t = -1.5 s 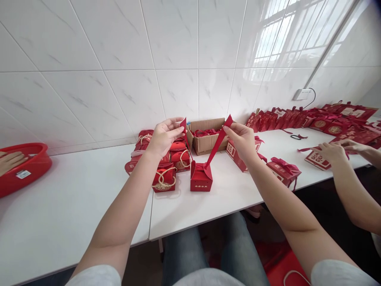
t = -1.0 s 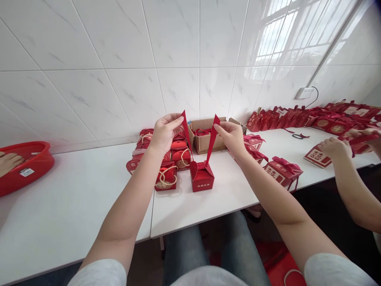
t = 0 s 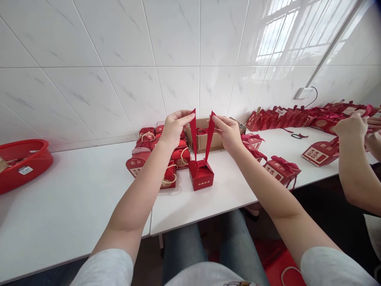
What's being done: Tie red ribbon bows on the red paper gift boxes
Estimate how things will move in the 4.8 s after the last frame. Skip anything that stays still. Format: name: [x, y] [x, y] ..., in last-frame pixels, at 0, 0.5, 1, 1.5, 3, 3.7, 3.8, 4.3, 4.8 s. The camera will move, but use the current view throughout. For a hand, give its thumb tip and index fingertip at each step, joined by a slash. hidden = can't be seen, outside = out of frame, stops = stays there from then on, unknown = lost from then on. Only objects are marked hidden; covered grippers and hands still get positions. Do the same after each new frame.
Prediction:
small red paper gift box: [201, 176] [201, 175] [200, 174] [201, 175] [201, 175] [201, 175] [202, 175] [204, 177] [206, 185]
red satin ribbon: [208, 149] [204, 133] [207, 133] [200, 139] [199, 140] [202, 157] [203, 161] [204, 168] [207, 175]
left hand: [196, 116]/[194, 115] [208, 118]/[205, 115] [208, 122]/[203, 113] [200, 129]/[200, 135] [187, 136]/[187, 137] [165, 157]/[164, 157] [159, 161]/[158, 161] [152, 172]/[151, 172] [150, 172]/[149, 171]
right hand: [214, 118]/[210, 119] [203, 120]/[201, 123] [204, 118]/[205, 123] [205, 134]/[204, 139] [216, 133]/[213, 137] [234, 149]/[233, 154] [237, 152]/[237, 157] [250, 164]/[250, 169] [261, 169]/[262, 172]

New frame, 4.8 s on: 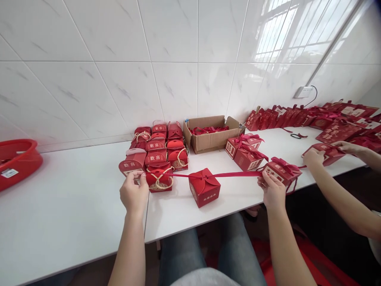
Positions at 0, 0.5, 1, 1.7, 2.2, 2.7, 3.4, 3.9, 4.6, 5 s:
small red paper gift box: [204, 188] [204, 184] [205, 176] [207, 183] [206, 183] stops
red satin ribbon: [205, 177] [205, 173] [206, 167] [208, 175] [207, 177] [206, 177] [206, 178] [205, 173] stops
left hand: [144, 175]/[143, 174] [143, 166]/[142, 165] [150, 149]/[149, 148] [201, 173]/[201, 171] [201, 175]/[200, 176] [201, 175]/[196, 175] [202, 176]/[196, 176] [201, 172]/[200, 171] [199, 170]/[198, 164] [197, 173]/[197, 169]
right hand: [262, 172]/[262, 174] [270, 173]/[271, 174] [272, 173]/[272, 175] [213, 172]/[215, 174] [212, 176]/[220, 181] [213, 174]/[220, 180] [216, 180]/[219, 185] [213, 173]/[209, 175] [208, 173]/[206, 173] [210, 172]/[208, 174]

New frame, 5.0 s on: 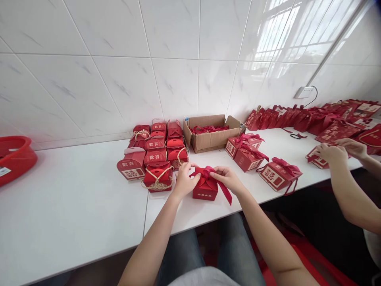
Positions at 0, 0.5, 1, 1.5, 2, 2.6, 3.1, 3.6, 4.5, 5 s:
left hand: [198, 173]/[198, 169] [204, 172]/[204, 173] [201, 173]/[203, 172] [202, 167]/[202, 167] [196, 171]/[192, 180] [199, 167]/[193, 173] [207, 160]/[208, 150] [204, 175]/[201, 177] stops
right hand: [211, 173]/[208, 174] [213, 173]/[210, 175] [206, 174]/[205, 177] [207, 174]/[206, 173] [208, 176]/[208, 177] [206, 174]/[204, 174] [205, 173]/[209, 182] [205, 174]/[207, 173] [205, 177]/[204, 177] [204, 173]/[203, 180]

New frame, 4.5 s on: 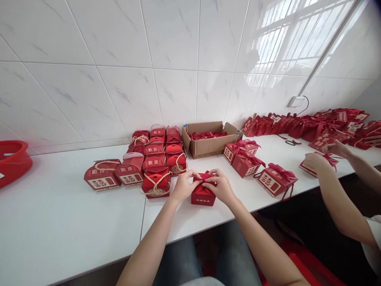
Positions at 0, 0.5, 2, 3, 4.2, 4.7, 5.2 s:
red satin ribbon: [204, 178] [203, 182] [206, 188] stops
left hand: [200, 180]/[200, 180] [200, 179]/[200, 180] [199, 180]/[203, 182] [197, 181]/[199, 182] [202, 179]/[197, 184] [205, 184]/[193, 186] [204, 181]/[192, 187]
right hand: [204, 183]/[203, 183] [203, 179]/[202, 185] [210, 171]/[208, 171] [209, 183]/[203, 182] [205, 181]/[210, 185] stops

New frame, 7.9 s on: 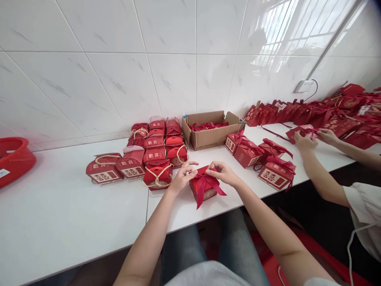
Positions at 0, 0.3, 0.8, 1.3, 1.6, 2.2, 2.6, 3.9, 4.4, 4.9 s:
red satin ribbon: [205, 182] [205, 181] [205, 180] [205, 179] [206, 179] [205, 179] [205, 182] [210, 179] stops
left hand: [198, 171]/[194, 178] [193, 168]/[196, 177] [189, 175]/[196, 175] [191, 177]/[193, 179] [192, 179]/[195, 182] [193, 179]/[194, 182] [194, 179]/[195, 183] [208, 175]/[208, 176] stops
right hand: [207, 172]/[215, 173] [212, 160]/[210, 167] [218, 175]/[212, 168] [211, 169]/[210, 167] [215, 174]/[207, 166] [210, 176]/[204, 173] [204, 179]/[203, 180] [209, 165]/[209, 164] [210, 165]/[213, 163] [210, 164]/[214, 163]

